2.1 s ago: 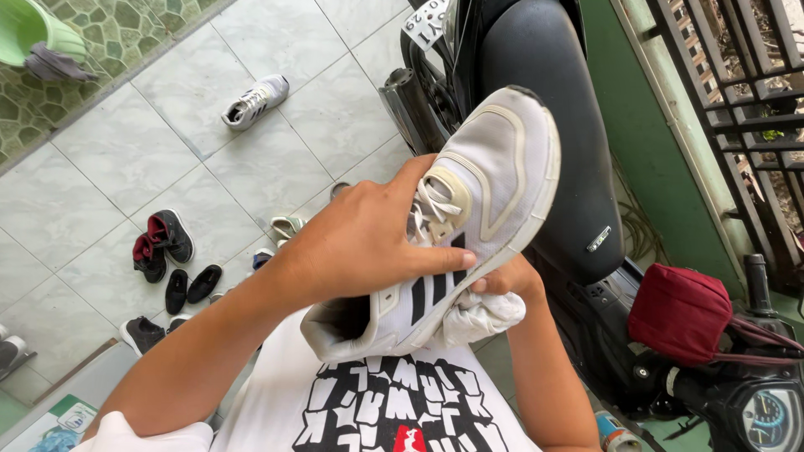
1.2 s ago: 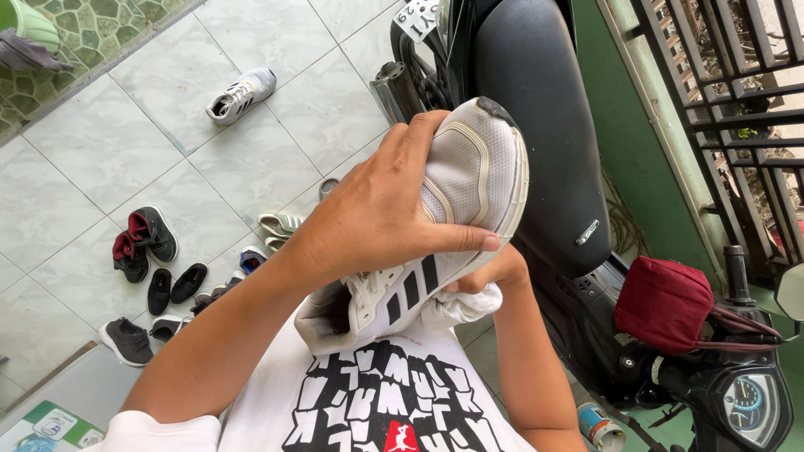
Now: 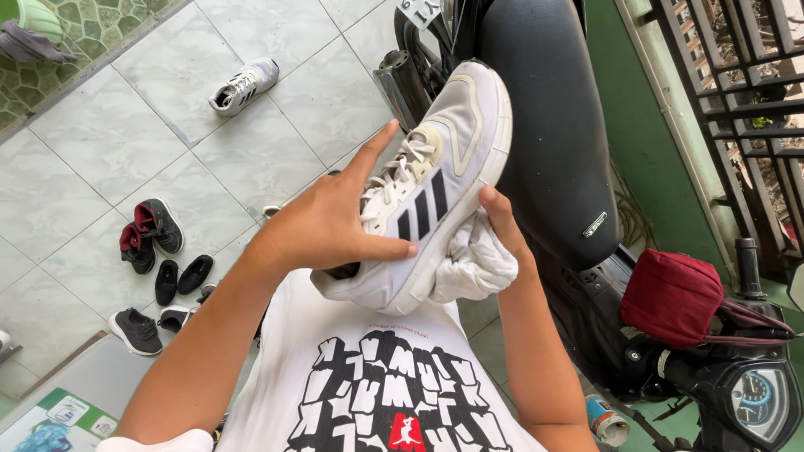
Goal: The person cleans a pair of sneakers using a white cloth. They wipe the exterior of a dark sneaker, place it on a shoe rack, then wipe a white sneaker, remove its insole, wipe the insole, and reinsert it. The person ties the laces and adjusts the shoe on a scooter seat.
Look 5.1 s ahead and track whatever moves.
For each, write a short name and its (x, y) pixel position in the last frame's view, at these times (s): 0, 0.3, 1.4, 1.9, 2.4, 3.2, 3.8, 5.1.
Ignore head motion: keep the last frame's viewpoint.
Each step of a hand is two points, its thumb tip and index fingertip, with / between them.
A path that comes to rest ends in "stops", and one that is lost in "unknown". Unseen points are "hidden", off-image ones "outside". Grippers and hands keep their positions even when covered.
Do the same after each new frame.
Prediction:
white sneaker with black stripes: (427, 195) (413, 190) (416, 179) (384, 188) (346, 178) (402, 205) (423, 186) (489, 301)
white cloth: (477, 264) (475, 254) (473, 254) (414, 258) (405, 277) (437, 253) (459, 248) (526, 247)
left hand: (409, 259)/(388, 122) (401, 240)/(379, 115) (426, 204)/(415, 194) (404, 95)/(382, 142) (284, 36)/(330, 72) (455, 187)/(435, 114) (421, 229)/(395, 163) (404, 250)/(436, 259)
right hand: (482, 210)/(451, 171) (480, 188)/(446, 170) (426, 192)/(423, 169) (415, 216)/(423, 163) (414, 285)/(400, 190) (439, 208)/(420, 166) (480, 198)/(450, 164) (537, 281)/(506, 254)

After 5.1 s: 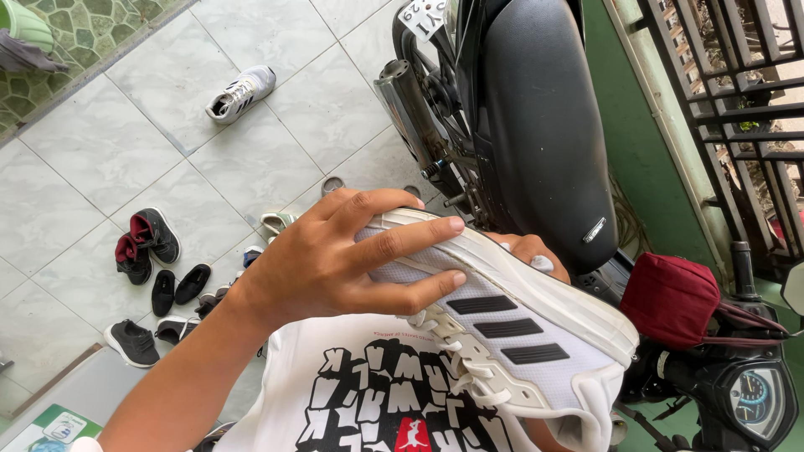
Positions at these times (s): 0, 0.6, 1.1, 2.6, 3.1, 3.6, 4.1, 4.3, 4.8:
white sneaker with black stripes: (509, 320) (513, 297) (515, 289) (398, 138) (353, 99) (332, 114) (312, 123) (326, 132) (308, 175)
white cloth: (540, 264) hidden hidden (603, 231) (371, 177) (446, 218) (461, 226) (466, 236) (513, 210)
left hand: (424, 271)/(461, 283) (413, 293)/(464, 250) (417, 295)/(466, 238) (324, 113)/(342, 76) (328, 147)/(329, 93) (244, 105)/(257, 55) (165, 94)/(222, 50) (194, 99)/(271, 51) (175, 99)/(342, 57)
right hand: (552, 297)/(522, 271) (555, 307)/(515, 273) (551, 296)/(507, 255) (649, 247)/(617, 207) (362, 205)/(378, 158) (445, 241)/(446, 201) (451, 234)/(457, 217) (452, 254)/(472, 235) (535, 222)/(549, 203)

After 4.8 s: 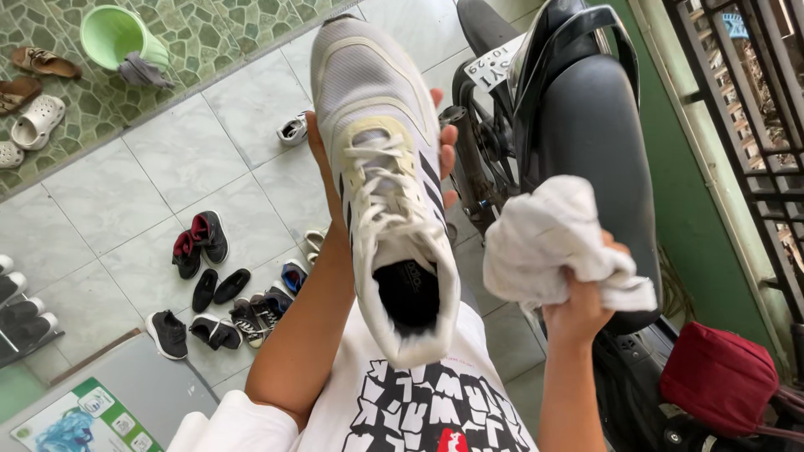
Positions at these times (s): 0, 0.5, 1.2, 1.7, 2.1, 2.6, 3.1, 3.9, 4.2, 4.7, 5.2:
white sneaker with black stripes: (383, 188) (399, 210) (422, 276) (447, 278) (454, 271) (465, 228) (448, 204) (461, 144) (540, 169) (641, 179) (631, 190)
white cloth: (555, 249) (494, 250) (524, 187) (569, 220) (565, 227) (521, 256) (578, 228) (537, 248) (556, 232) (633, 230) (685, 230)
left hand: (294, 116)/(429, 97) (330, 129)/(444, 125) (402, 185)/(454, 195) (413, 202)/(466, 219) (431, 197)/(470, 203) (411, 294)/(430, 187) (399, 245)/(423, 174) (440, 208)/(425, 118) (509, 216)/(511, 140) (622, 229)/(616, 228) (616, 204)/(616, 207)
right hand: (577, 262)/(592, 246) (472, 278)/(475, 262) (481, 218)/(517, 154) (567, 203)/(567, 181) (573, 221)/(561, 202) (518, 239)/(509, 222) (629, 211)/(614, 180) (532, 251)/(538, 220) (520, 242)/(561, 204) (617, 225)/(639, 217) (689, 226)/(699, 215)

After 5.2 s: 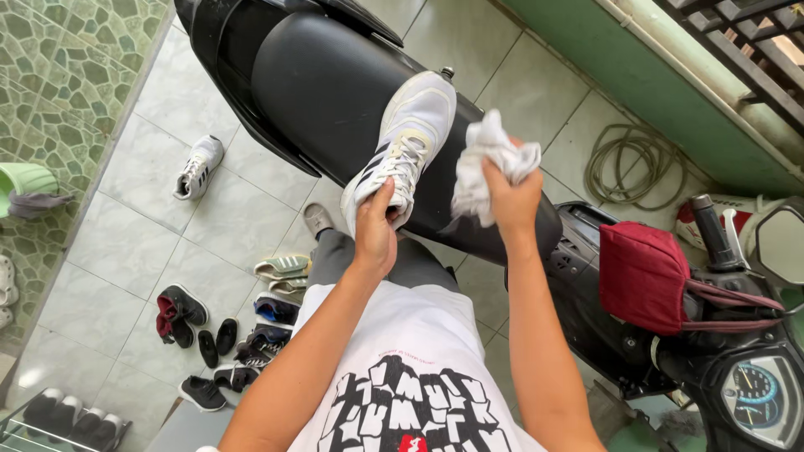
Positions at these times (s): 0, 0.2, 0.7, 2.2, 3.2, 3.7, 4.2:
white sneaker with black stripes: (402, 153) (400, 162) (396, 180) (358, 150) (359, 140) (348, 131) (344, 134)
white cloth: (487, 166) (440, 121) (496, 147) (426, 122) (441, 167) (404, 163) (397, 199)
left hand: (386, 181)/(400, 177) (411, 192)/(418, 191) (421, 221)/(422, 210) (343, 177)/(356, 163) (319, 168)/(337, 153) (286, 146)/(317, 128) (282, 153)/(314, 132)
right hand: (486, 162)/(499, 139) (431, 142)/(444, 114) (485, 140)/(501, 103) (427, 127)/(428, 92) (440, 152)/(445, 133) (405, 151)/(410, 127) (397, 186)/(396, 171)

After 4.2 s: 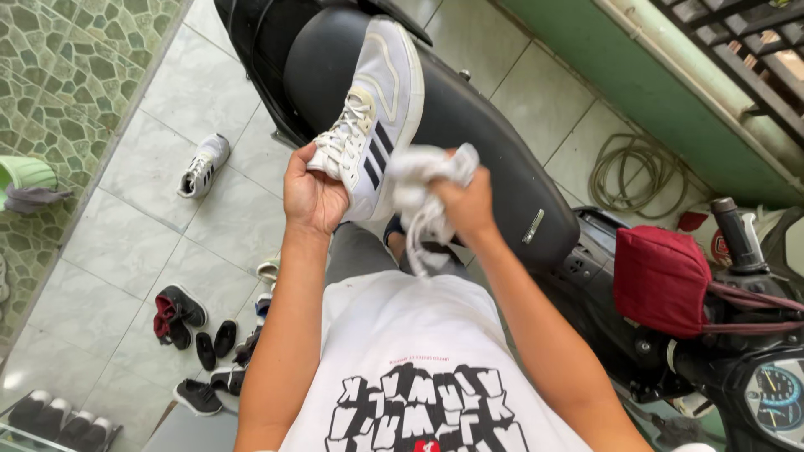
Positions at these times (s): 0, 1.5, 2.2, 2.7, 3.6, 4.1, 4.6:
white sneaker with black stripes: (374, 123) (379, 117) (406, 135) (421, 160) (397, 118) (376, 86) (433, 130)
white cloth: (427, 191) (408, 182) (436, 202) (336, 238) (429, 222) (404, 261) (470, 243)
left hand: (311, 141)/(343, 121) (324, 153)/(352, 131) (372, 178)/(388, 157) (382, 205)/(390, 189) (332, 143)/(364, 123) (336, 119)/(346, 98) (404, 149)/(424, 122)
right hand: (427, 177)/(426, 162) (411, 179)/(411, 154) (439, 192)/(439, 170) (359, 242)/(341, 229) (428, 201)/(422, 178) (408, 270)/(402, 247) (472, 203)/(489, 141)

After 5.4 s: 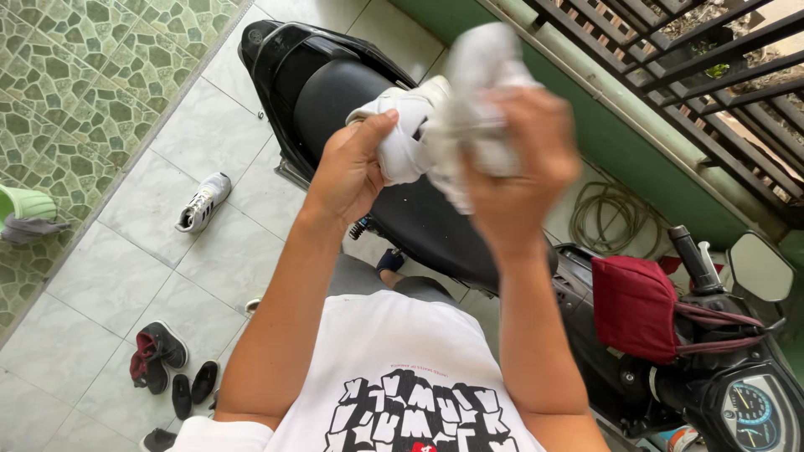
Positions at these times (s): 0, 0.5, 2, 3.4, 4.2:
white sneaker with black stripes: (404, 128) (347, 142) (394, 211) (385, 141) (398, 142)
white cloth: (477, 110) (412, 164) (559, 173) (451, 255) (455, 259)
left hand: (385, 115)/(410, 117) (319, 134)/(343, 129) (301, 238)/(345, 217) (434, 212)/(434, 181) (406, 166)/(401, 161)
right hand: (464, 134)/(489, 112) (412, 209)/(424, 181) (582, 179)/(598, 159) (443, 216)/(447, 192) (429, 244)/(426, 186)

